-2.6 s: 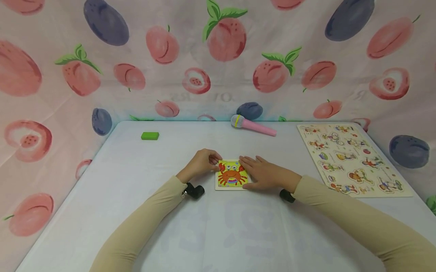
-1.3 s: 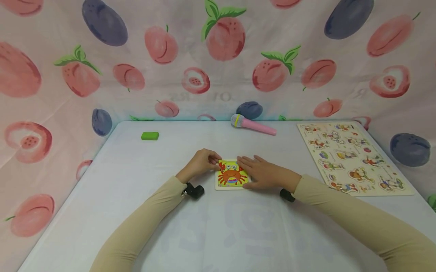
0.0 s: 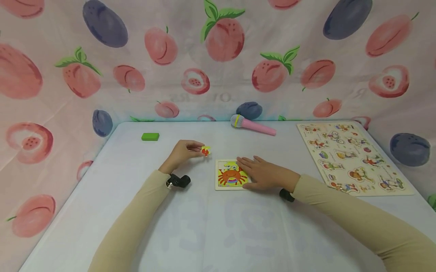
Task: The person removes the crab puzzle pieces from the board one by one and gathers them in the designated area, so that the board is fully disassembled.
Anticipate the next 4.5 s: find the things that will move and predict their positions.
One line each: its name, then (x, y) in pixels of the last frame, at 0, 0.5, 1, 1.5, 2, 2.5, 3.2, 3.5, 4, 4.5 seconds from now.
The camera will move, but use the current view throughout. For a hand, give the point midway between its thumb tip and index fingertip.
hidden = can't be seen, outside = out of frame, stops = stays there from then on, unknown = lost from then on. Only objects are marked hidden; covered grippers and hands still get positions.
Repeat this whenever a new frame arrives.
puzzle piece with open red crab claw: (206, 151) (181, 143) (169, 148) (163, 150) stops
left hand: (205, 151) (182, 143) (169, 148) (164, 150) (163, 152) (184, 147) (225, 162) (225, 165) stops

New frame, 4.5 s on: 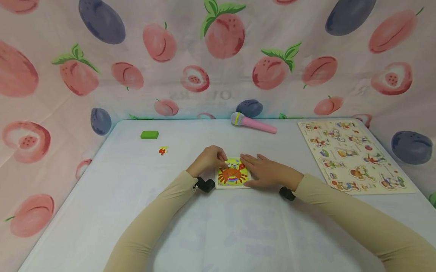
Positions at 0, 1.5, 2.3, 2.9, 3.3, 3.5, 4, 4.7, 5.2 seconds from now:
puzzle piece with crab eyes: (232, 163) (231, 160) (223, 151) (187, 141) (176, 143) (175, 145) (173, 147) stops
left hand: (228, 165) (231, 160) (221, 150) (187, 141) (176, 143) (174, 146) (173, 149) stops

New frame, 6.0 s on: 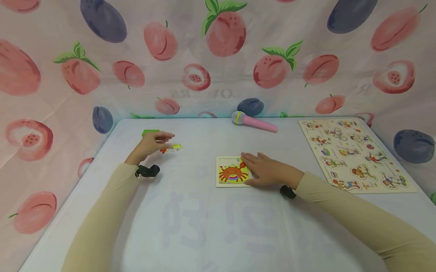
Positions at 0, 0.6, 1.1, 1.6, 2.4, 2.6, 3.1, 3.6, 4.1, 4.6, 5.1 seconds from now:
puzzle piece with round red crab claw: (242, 163) (242, 163) (242, 163) (242, 163) (242, 163) (242, 163) (242, 163) (242, 162) (242, 161) (238, 157) (219, 145)
left hand: (175, 141) (212, 151) (233, 161) (237, 164) (239, 166) (239, 165) (240, 165) (240, 162) (241, 161) (236, 155) (217, 144)

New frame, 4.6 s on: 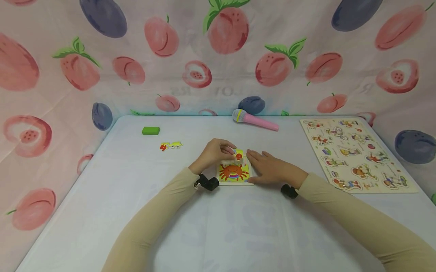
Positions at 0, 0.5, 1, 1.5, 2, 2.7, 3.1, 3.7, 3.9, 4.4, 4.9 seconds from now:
puzzle piece with round red crab claw: (238, 156) (220, 143) (191, 133) (187, 143) stops
left hand: (236, 153) (218, 143) (190, 134) (185, 142) (185, 145) (185, 145) (186, 145) (184, 140) (188, 136) (218, 158) (224, 170)

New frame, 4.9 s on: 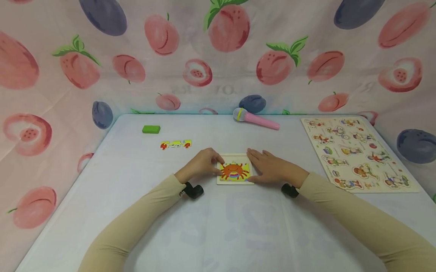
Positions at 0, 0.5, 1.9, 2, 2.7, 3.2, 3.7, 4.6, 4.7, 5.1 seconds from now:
puzzle piece with crab legs and orange shell: (225, 169) (225, 169) (224, 168) (224, 168) (224, 168) (223, 167) (223, 167) (190, 151) (182, 149) (166, 151)
left hand: (224, 169) (224, 170) (224, 168) (224, 168) (223, 169) (223, 168) (224, 165) (189, 147) (181, 145) (164, 148)

